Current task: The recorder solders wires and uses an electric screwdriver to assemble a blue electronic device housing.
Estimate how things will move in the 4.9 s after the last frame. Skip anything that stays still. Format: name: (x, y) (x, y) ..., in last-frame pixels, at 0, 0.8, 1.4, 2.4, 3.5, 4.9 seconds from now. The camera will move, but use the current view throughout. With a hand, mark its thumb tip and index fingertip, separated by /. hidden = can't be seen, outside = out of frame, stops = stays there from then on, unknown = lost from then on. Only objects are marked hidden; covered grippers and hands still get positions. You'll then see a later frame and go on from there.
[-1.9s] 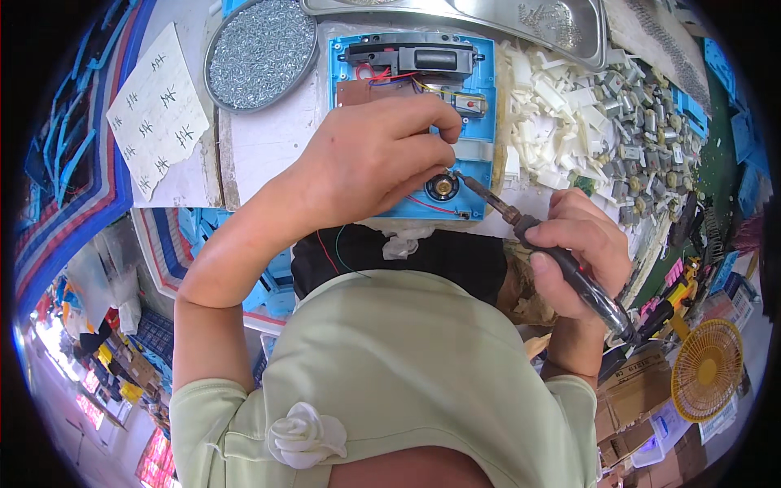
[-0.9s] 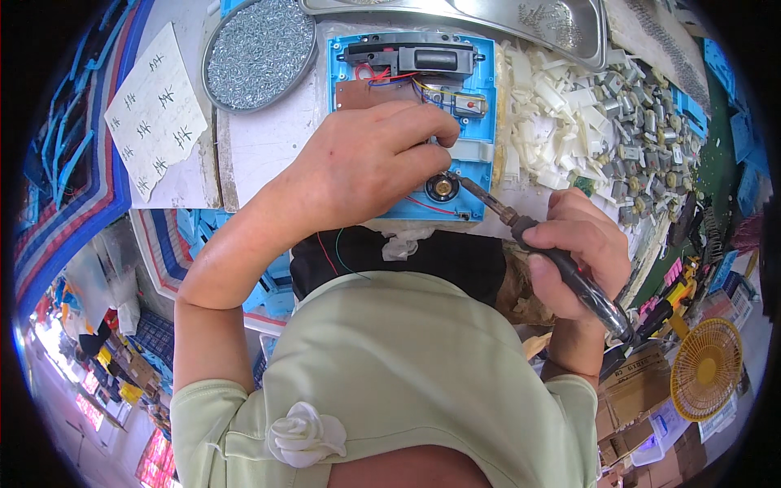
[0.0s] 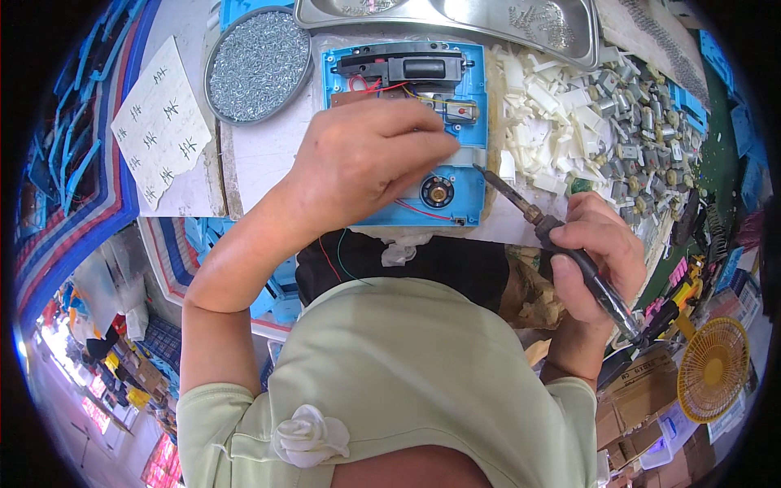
soldering iron: (567, 250) (548, 260) (542, 255) (558, 259) (717, 249) (717, 249)
left hand: (421, 158)/(447, 142) (421, 178)/(436, 169) (422, 178)/(435, 168) (412, 180)/(427, 168) (378, 180)/(398, 154) (432, 153)/(449, 118)
right hand: (547, 257)/(561, 232) (527, 262)/(535, 239) (521, 256)/(525, 237) (539, 263)/(548, 238) (706, 282)/(703, 259) (484, 113)/(502, 112)

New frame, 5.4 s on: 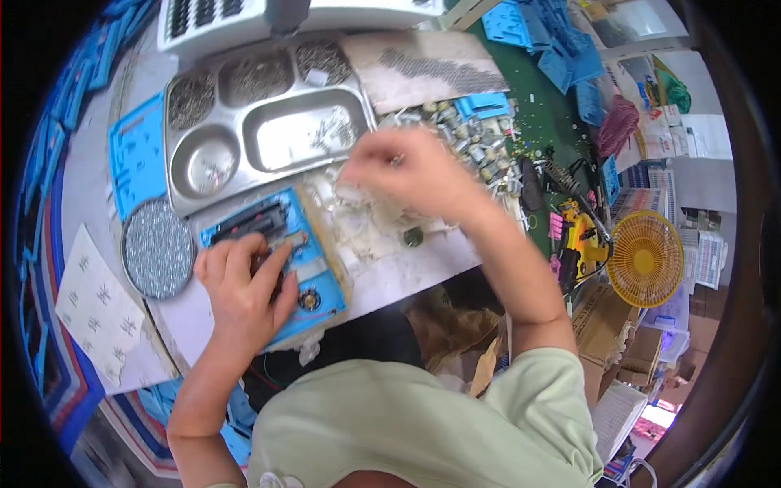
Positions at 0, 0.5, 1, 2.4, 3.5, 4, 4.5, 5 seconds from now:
blue plastic cover: hidden hidden (560, 59) (278, 257) (278, 267) (273, 272) stops
left hand: (287, 277)/(284, 248) (280, 284)/(272, 260) (285, 235)/(283, 228) (264, 289)/(206, 233) (262, 312)/(224, 277) (175, 285)/(166, 269) (159, 260)/(155, 264) (208, 274)/(201, 270)
right hand: (356, 166)/(362, 161) (510, 53)/(510, 49) (594, 68)/(600, 61) (350, 285)/(344, 240) (345, 279)/(320, 244) (342, 277)/(319, 249) (173, 246)/(176, 232) (162, 220)/(169, 209)

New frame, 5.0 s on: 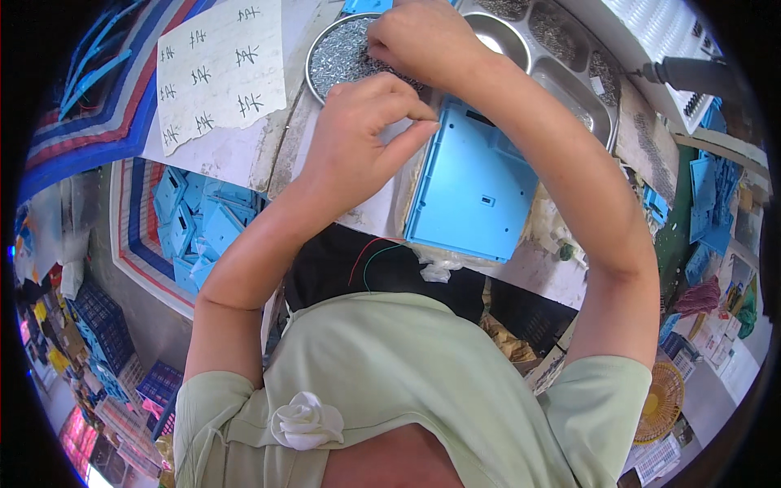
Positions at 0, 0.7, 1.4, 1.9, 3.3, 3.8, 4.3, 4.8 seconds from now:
gray electric screwdriver: (696, 76) (696, 76) (696, 76) (696, 76) (696, 76) (696, 76) (696, 76) (665, 122)
left hand: (425, 131)/(421, 122) (433, 126)/(442, 112) (356, 74)/(354, 69) (501, 191)/(508, 185) (380, 229)/(377, 222) (405, 255)/(398, 254) (409, 257)/(395, 257) (393, 262)/(386, 253)
right hand: (386, 48)/(397, 46) (541, 137)/(547, 131) (397, 36)/(406, 36) (559, 216)/(566, 211) (498, 233)/(510, 225) (506, 237)/(512, 225) (646, 168)/(661, 156) unknown

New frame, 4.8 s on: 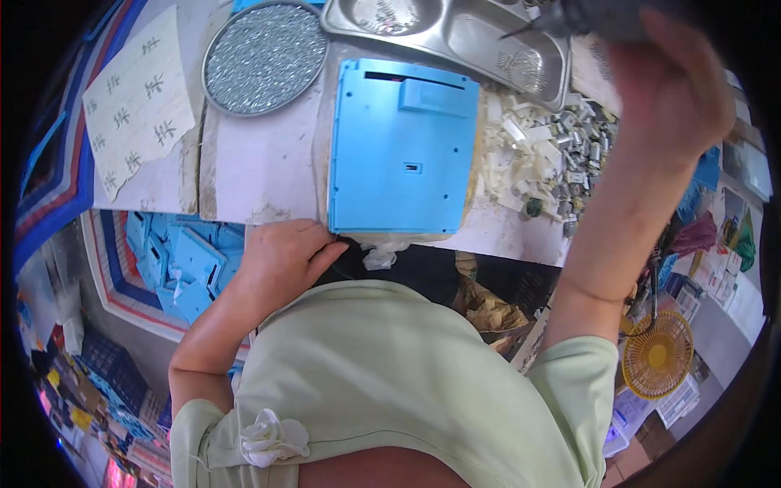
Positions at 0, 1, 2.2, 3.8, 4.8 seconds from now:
gray electric screwdriver: (616, 17) (680, 238) (676, 177) (689, 253) (626, 319)
left hand: (339, 253)/(329, 245) (456, 181)/(467, 161) (437, 142)/(452, 138) (402, 177)/(405, 164) (373, 174)/(344, 170)

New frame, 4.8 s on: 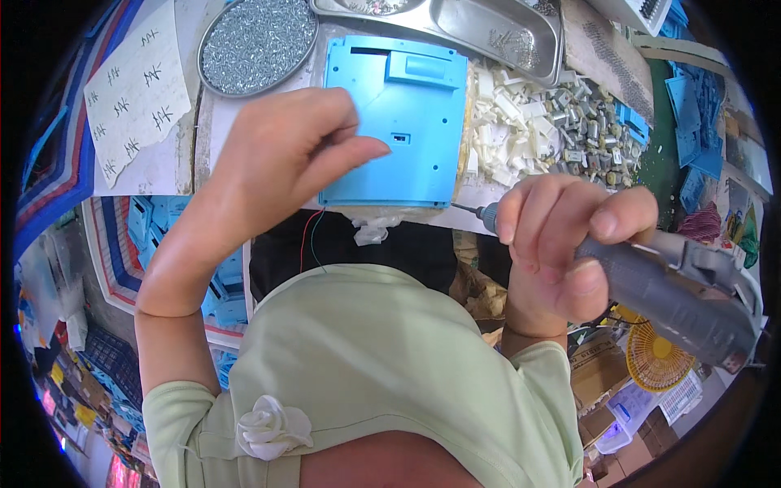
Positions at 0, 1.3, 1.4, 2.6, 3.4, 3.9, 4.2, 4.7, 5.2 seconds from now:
gray electric screwdriver: (628, 278) (597, 252) (591, 253) (627, 46) (599, 87) outside outside outside outside
left hand: (360, 145)/(330, 141) (397, 165)/(380, 152) (397, 165)/(380, 152) (395, 179)/(383, 166) (376, 151)/(372, 140) (340, 107)/(329, 91) (266, 53)/(260, 49) (275, 61)/(270, 57) (301, 95)/(296, 69)
right hand: (576, 290)/(606, 212) (490, 265)/(536, 231) (482, 258)/(527, 223) (544, 15)/(564, 26) (582, 275)/(577, 86) outside outside outside (314, 5)/outside

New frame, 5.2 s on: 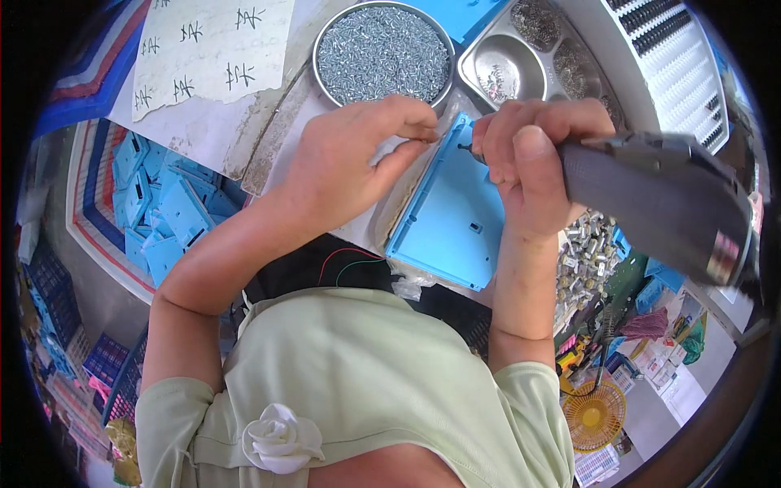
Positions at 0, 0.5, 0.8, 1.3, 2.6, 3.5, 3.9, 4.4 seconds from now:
blue device housing with electronics: (454, 207) (454, 207) (454, 207) (454, 207) (454, 207) (456, 196) (146, 197) hidden
blue plastic cover: (458, 205) (458, 205) (458, 205) (458, 205) (458, 205) (458, 195) (145, 194) hidden
gray electric screwdriver: (616, 185) (633, 278) (579, 309) (568, 330) (629, 377) (623, 354) (662, 333) (681, 297)
left hand: (414, 147)/(428, 123) (420, 170)/(444, 147) (379, 73)/(371, 66) (398, 191)/(403, 178) (461, 233)/(485, 224) (487, 172)/(517, 149) (138, 226)/(140, 227) outside
right hand: (522, 119)/(532, 117) (620, 262)/(615, 189) (489, 291)/(525, 239) (511, 331)/(531, 271) (610, 382)/(638, 327) (598, 333)/(610, 298) (657, 321)/(661, 293) (663, 296)/(666, 244)

